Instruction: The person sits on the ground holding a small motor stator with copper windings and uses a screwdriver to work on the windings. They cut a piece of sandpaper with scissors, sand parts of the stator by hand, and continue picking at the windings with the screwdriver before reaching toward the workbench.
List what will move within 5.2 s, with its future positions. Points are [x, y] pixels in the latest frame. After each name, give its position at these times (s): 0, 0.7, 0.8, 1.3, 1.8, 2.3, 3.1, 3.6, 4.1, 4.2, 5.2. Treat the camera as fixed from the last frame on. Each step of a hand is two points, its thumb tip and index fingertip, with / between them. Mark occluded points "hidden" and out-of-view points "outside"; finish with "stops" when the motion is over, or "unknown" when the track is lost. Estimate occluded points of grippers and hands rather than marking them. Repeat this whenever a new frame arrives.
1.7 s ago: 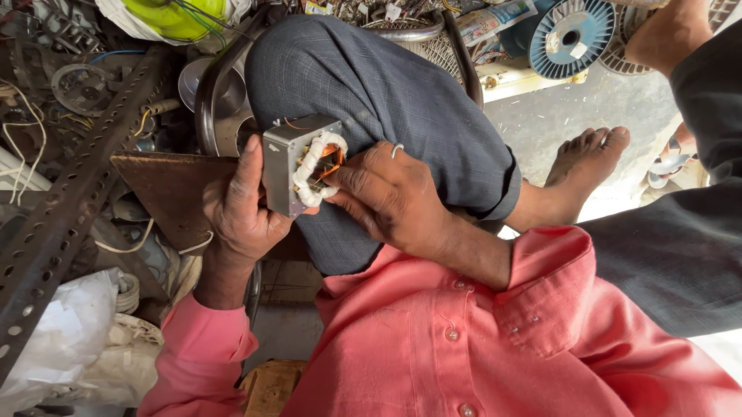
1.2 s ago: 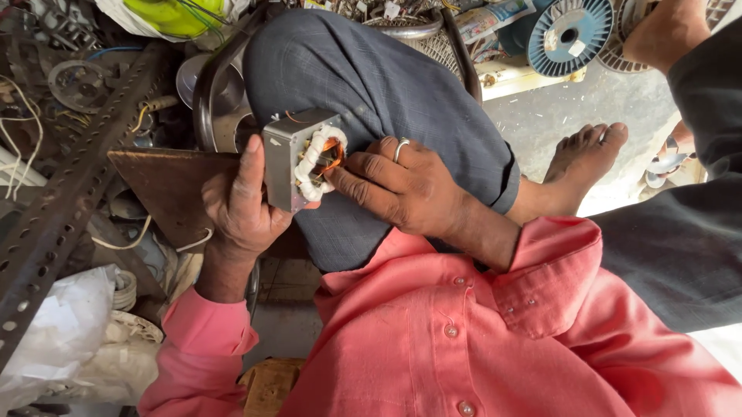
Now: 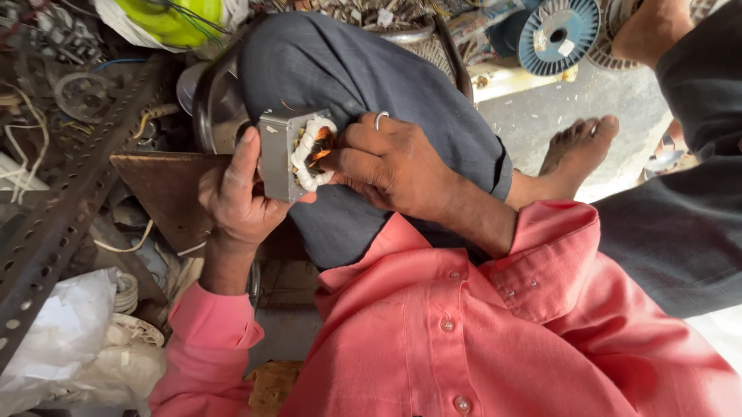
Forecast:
small motor stator with copper windings: [297, 155] [289, 152] [291, 152] [283, 153] [283, 145] [280, 140] [267, 120] [270, 114] [275, 150] [278, 146] [504, 359]
left hand: [316, 193]/[248, 130] [307, 189]/[237, 130] [308, 190]/[239, 129] [304, 192]/[239, 128] [241, 173]/[212, 127] [252, 128]/[261, 115] [231, 84]/[264, 78] [253, 102]/[260, 85] unknown
right hand: [331, 184]/[331, 164] [400, 182]/[398, 167] [394, 182]/[390, 163] [310, 178]/[308, 149] [323, 181]/[307, 161] [309, 187]/[318, 179] [304, 186]/[298, 175] [304, 177]/[300, 167] [302, 166]/[312, 138] [303, 160]/[310, 131] outside/[517, 340]

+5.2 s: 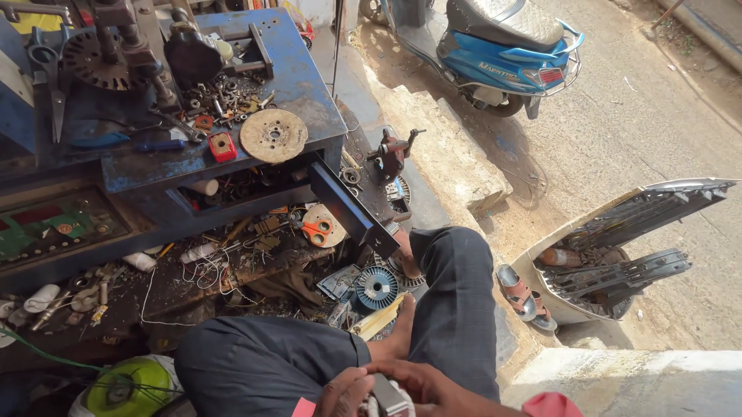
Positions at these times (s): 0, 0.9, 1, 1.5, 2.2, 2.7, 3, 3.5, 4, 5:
small motor stator with copper windings: [388, 401] [386, 405] [383, 403] outside outside [402, 413] [393, 407] [396, 410] [402, 403] [436, 402]
left hand: [382, 387]/[375, 362] [402, 345]/[424, 348] [394, 383]/[411, 378] outside outside outside outside outside outside/[364, 408] [265, 278]/[260, 277]
right hand: [396, 411]/[367, 372] outside/[383, 390] [413, 415]/[381, 390] outside outside/[380, 393] [409, 409]/[381, 378] [404, 410]/[368, 382] [401, 414]/[374, 376] [400, 394]/[378, 371] [417, 375]/[405, 375]

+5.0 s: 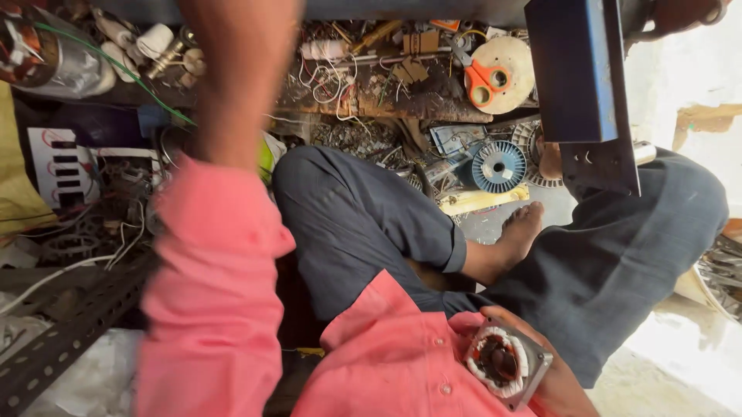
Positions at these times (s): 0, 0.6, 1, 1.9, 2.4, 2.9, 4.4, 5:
small motor stator with copper windings: [508, 363] [496, 355] [491, 355] [490, 344] stops
blue-handled screwdriver: hidden hidden [433, 342] [424, 342] [415, 339] [418, 338] [410, 348] [413, 350]
left hand: [412, 113]/[406, 107] [354, 350]/[348, 325] [438, 385]/[444, 361] [441, 362]/[440, 344] [439, 357]/[437, 340] [440, 358]/[439, 340] [436, 374]/[444, 368] [436, 370]/[437, 358]
right hand: [506, 326]/[487, 309] [489, 351]/[474, 302] [479, 370]/[474, 304] [491, 365]/[478, 293] [481, 371]/[475, 292] [482, 349]/[474, 292] [487, 371]/[476, 296] [476, 369]/[476, 295]

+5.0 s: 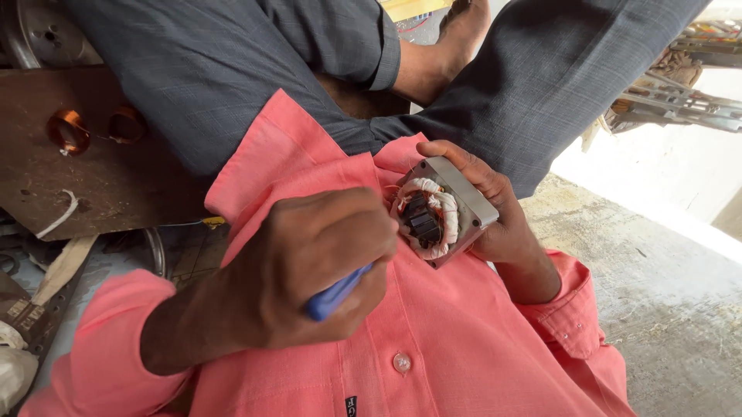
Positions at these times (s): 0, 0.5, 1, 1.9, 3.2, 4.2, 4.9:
blue-handled screwdriver: [347, 286] [348, 269] [348, 268] [340, 280] [337, 264] [318, 249] [360, 260]
left hand: [381, 263]/[384, 250] [387, 258]/[384, 243] [388, 262]/[383, 243] [380, 257]/[379, 245] [372, 255]/[373, 240] [355, 243]/[342, 239] [387, 234]/[385, 231]
right hand: [428, 242]/[426, 145] [428, 228]/[424, 140] [433, 213]/[425, 137] [440, 227]/[429, 146] [432, 215]/[424, 144] [439, 204]/[426, 142] [427, 220]/[418, 145]

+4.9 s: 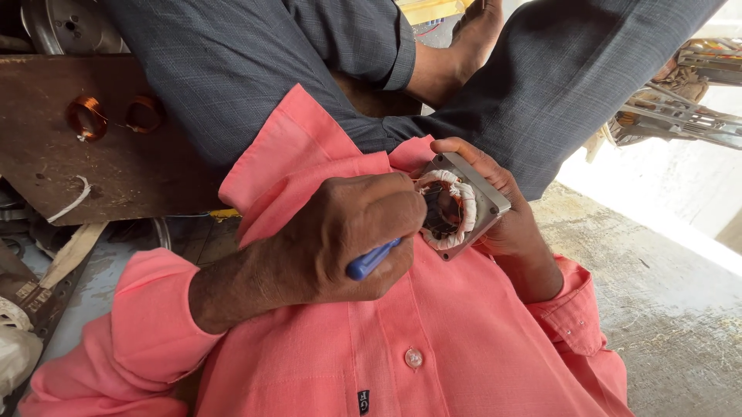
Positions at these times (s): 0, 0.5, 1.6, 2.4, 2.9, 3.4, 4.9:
blue-handled screwdriver: [378, 254] [366, 271] [414, 259] [385, 178] [409, 186] [407, 187] [305, 131]
left hand: [405, 230]/[405, 226] [395, 249]/[392, 244] [405, 238]/[432, 222] [416, 210]/[421, 170] [413, 192]/[411, 179] [415, 197]/[414, 180] [332, 142]/[314, 159]
right hand: [444, 219]/[438, 145] [444, 234]/[442, 149] [450, 222]/[440, 147] [440, 212]/[439, 154] [449, 209]/[435, 157] [422, 233]/[435, 159] [464, 185]/[445, 147]

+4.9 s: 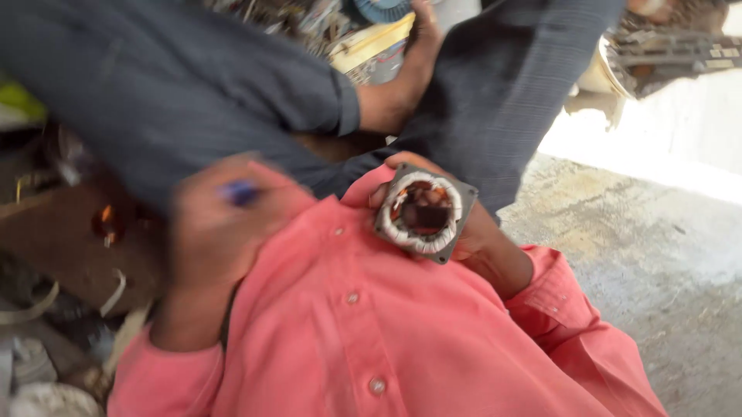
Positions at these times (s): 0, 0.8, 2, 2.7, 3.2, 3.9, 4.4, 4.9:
small motor stator with copper windings: [424, 213] [426, 204] [413, 192] [404, 193] [412, 196] [407, 199] [416, 200] [387, 216]
blue-handled screwdriver: [240, 193] [187, 194] [327, 231] [337, 235] [347, 243] [324, 241] [255, 239] [366, 237]
left hand: [266, 194]/[257, 213] [275, 199]/[258, 208] [382, 195]/[371, 187] [378, 188]/[370, 188] [382, 196]/[377, 191] [373, 202]/[363, 199] [354, 212]/[356, 210] [345, 229]/[350, 217]
right hand: [413, 188]/[391, 157] [430, 208]/[386, 158] [401, 206]/[396, 138] [404, 189]/[388, 143] [410, 188]/[392, 149] [406, 193]/[389, 146] [422, 180]/[407, 146] [393, 235]/[365, 175]

